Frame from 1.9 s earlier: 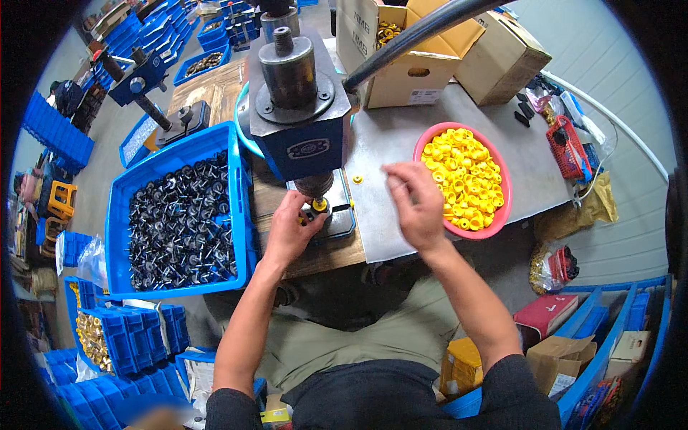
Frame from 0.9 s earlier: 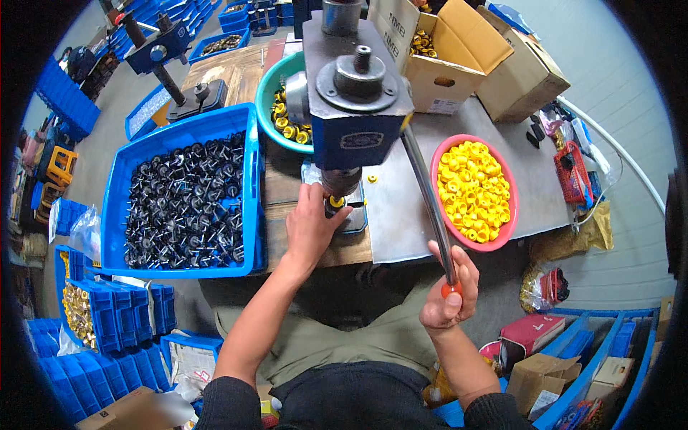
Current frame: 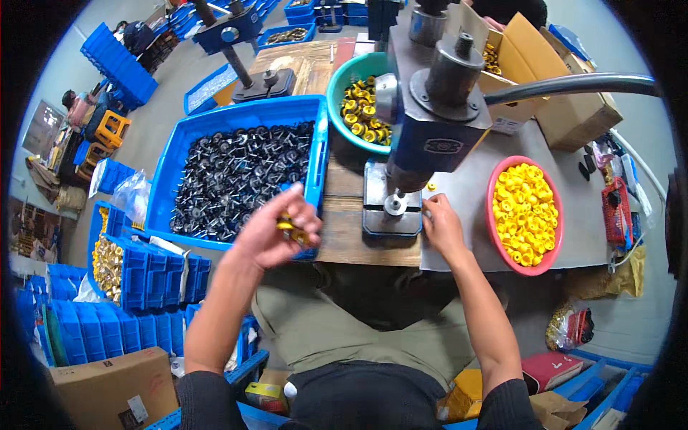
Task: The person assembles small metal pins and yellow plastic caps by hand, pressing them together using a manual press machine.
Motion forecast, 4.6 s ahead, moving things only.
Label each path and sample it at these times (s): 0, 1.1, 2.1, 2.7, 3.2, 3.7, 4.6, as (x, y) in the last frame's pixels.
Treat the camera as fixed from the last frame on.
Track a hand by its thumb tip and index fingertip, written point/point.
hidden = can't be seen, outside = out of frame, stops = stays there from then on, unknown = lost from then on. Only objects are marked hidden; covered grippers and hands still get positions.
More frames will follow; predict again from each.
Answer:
metal press lever with red knob: (572, 84) (572, 84) (572, 84) (572, 84) (582, 87) (546, 211) (595, 83)
metal pin with black disc: hidden (222, 186) (358, 202) (392, 204) (393, 203) (397, 204) (378, 191)
yellow plastic cap: hidden (409, 217) (394, 205) hidden hidden hidden (377, 195)
left hand: (299, 189)/(313, 202) (223, 190)/(217, 189) (344, 200)/(352, 193) (388, 206)/(387, 196) (394, 216)/(387, 194) (399, 214)/(389, 195) (384, 200)/(376, 187)
right hand: (425, 217)/(424, 202) (410, 221)/(414, 210) (399, 213)/(400, 201) (433, 227)/(433, 219) unknown

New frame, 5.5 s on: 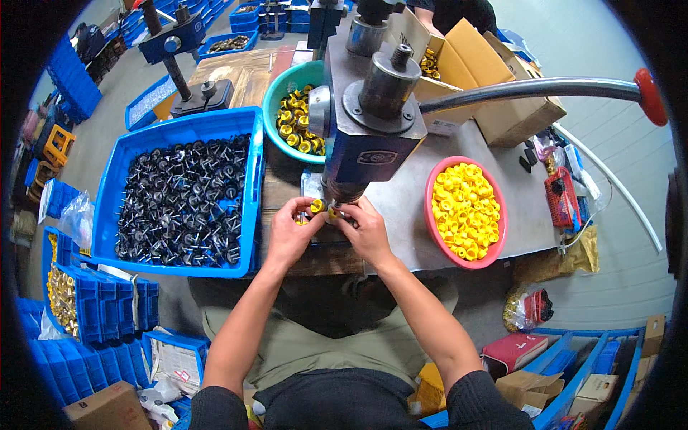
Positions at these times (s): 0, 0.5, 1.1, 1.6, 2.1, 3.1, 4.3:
metal press lever with red knob: (543, 88) (543, 88) (528, 76) (481, 209) (428, 221) (527, 92) (527, 92)
metal pin with black disc: (317, 207) (329, 209) (332, 211) (330, 212) (327, 215) hidden hidden
yellow plastic cap: (317, 205) (329, 206) (333, 208) (331, 209) (329, 212) hidden hidden
left hand: (325, 215)/(315, 204) (331, 218)/(325, 201) (336, 222)/(325, 204) (339, 220)/(321, 205) (337, 222)/(322, 205) (286, 128)/(284, 104) (208, 192)/(207, 186)
right hand: (338, 221)/(340, 207) (367, 226)/(369, 215) unknown

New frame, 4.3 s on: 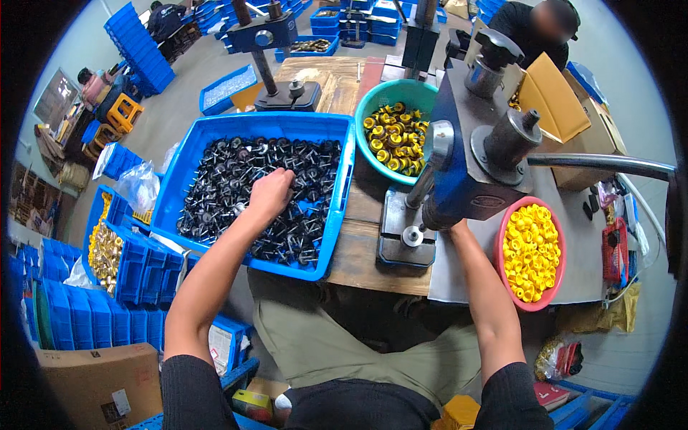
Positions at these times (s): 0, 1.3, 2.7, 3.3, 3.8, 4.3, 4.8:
metal press lever with red knob: (602, 162) (602, 162) (541, 266) (608, 163) (546, 114) stops
metal pin with black disc: hidden (411, 228) (412, 233) (403, 227) (382, 227) stops
yellow plastic cap: hidden (413, 237) hidden hidden hidden (383, 223) (388, 227)
yellow plastic cap: hidden hidden hidden hidden hidden (443, 188) (411, 233)
left hand: (289, 188)/(289, 182) (404, 224)/(408, 224) (414, 244)/(404, 225) (408, 238)/(401, 223) (395, 228)/(387, 216) (392, 229)/(384, 217) (394, 237)/(388, 220)
right hand: (440, 195)/(441, 189) (417, 251)/(422, 234) (565, 385)/(569, 330) unknown

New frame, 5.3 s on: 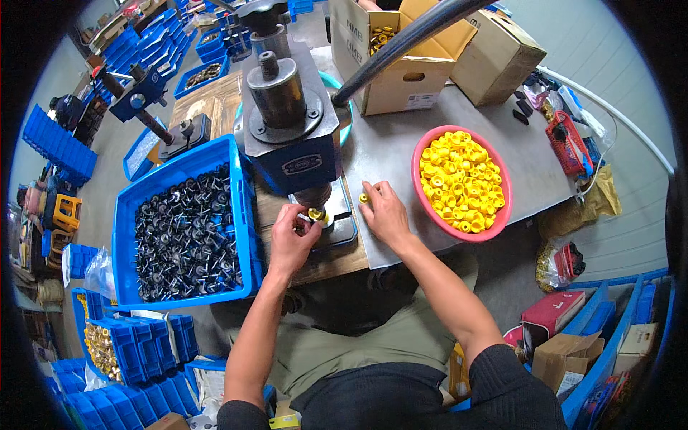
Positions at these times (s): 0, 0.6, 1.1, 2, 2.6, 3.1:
metal press lever with red knob: (409, 40) (465, 63) (394, 205) (318, 41) stops
yellow plastic cap: (363, 198) (354, 203) (354, 203) (354, 203) (359, 208) (326, 215)
metal pin with black disc: hidden hidden hidden (206, 217) (192, 215) (299, 218)
left hand: (320, 224)/(312, 207) (330, 222)/(314, 210) (333, 224)/(317, 209) (206, 219)/(207, 213) (193, 217)/(194, 212) (294, 220)/(292, 218)
right hand: (363, 204)/(366, 187) (653, 146)/(618, 71) (456, 305)/(444, 273) (363, 205)/(364, 194) (354, 215)/(357, 207) (320, 226)/(320, 211)

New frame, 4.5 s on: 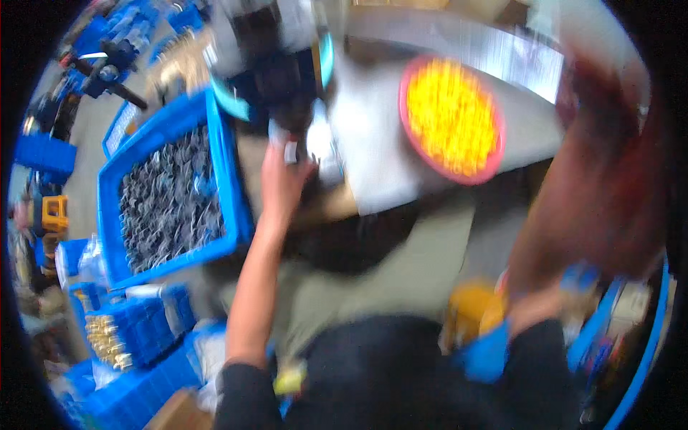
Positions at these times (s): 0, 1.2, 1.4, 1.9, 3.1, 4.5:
metal press lever with red knob: (473, 48) outside outside outside outside (394, 135)
yellow plastic cap: hidden hidden (309, 165) (301, 168) (313, 147) (326, 152)
metal pin with black disc: (292, 153) (311, 154) (312, 162) (303, 165) (313, 149) (325, 156)
left hand: (287, 195)/(268, 179) (318, 162)/(305, 153) (320, 170)/(308, 156) (314, 171)/(301, 160) (316, 156)/(308, 145) (335, 161)/(313, 149)
right hand: (576, 147)/(553, 67) (441, 94)/(436, 89) (451, 118)/(454, 116) (453, 115)/(448, 99) (370, 153)/(357, 141) (533, 278)/(553, 175)

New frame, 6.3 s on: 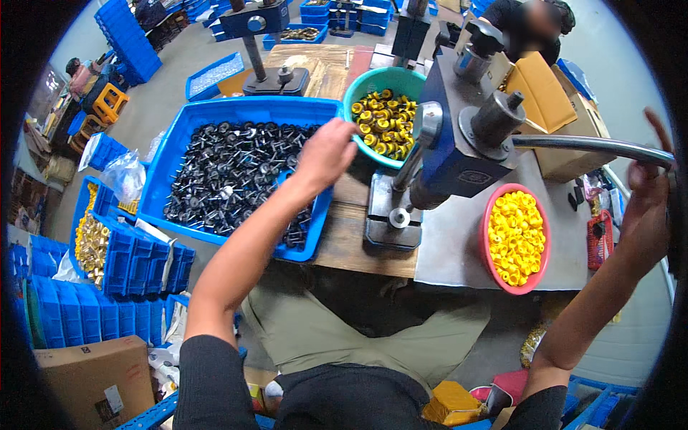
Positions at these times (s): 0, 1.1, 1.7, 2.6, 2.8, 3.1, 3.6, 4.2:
metal press lever with red knob: (597, 145) (586, 117) (586, 117) (589, 123) (576, 208) (491, 241) (597, 130) (597, 130)
metal pin with black disc: hidden (284, 181) (388, 206) (396, 214) (395, 215) (396, 217) (387, 206) (380, 207)
yellow plastic cap: hidden hidden (392, 217) hidden hidden hidden hidden (376, 208)
left hand: (353, 145)/(356, 131) (276, 187)/(275, 183) (386, 205)/(384, 200) (399, 225)/(392, 205) (399, 224)/(389, 206) (398, 227)/(390, 209) (393, 216)/(383, 200) (387, 216)/(376, 200)
right hand: (656, 150)/(650, 118) (506, 241)/(512, 231) (396, 227)/(399, 212) unknown

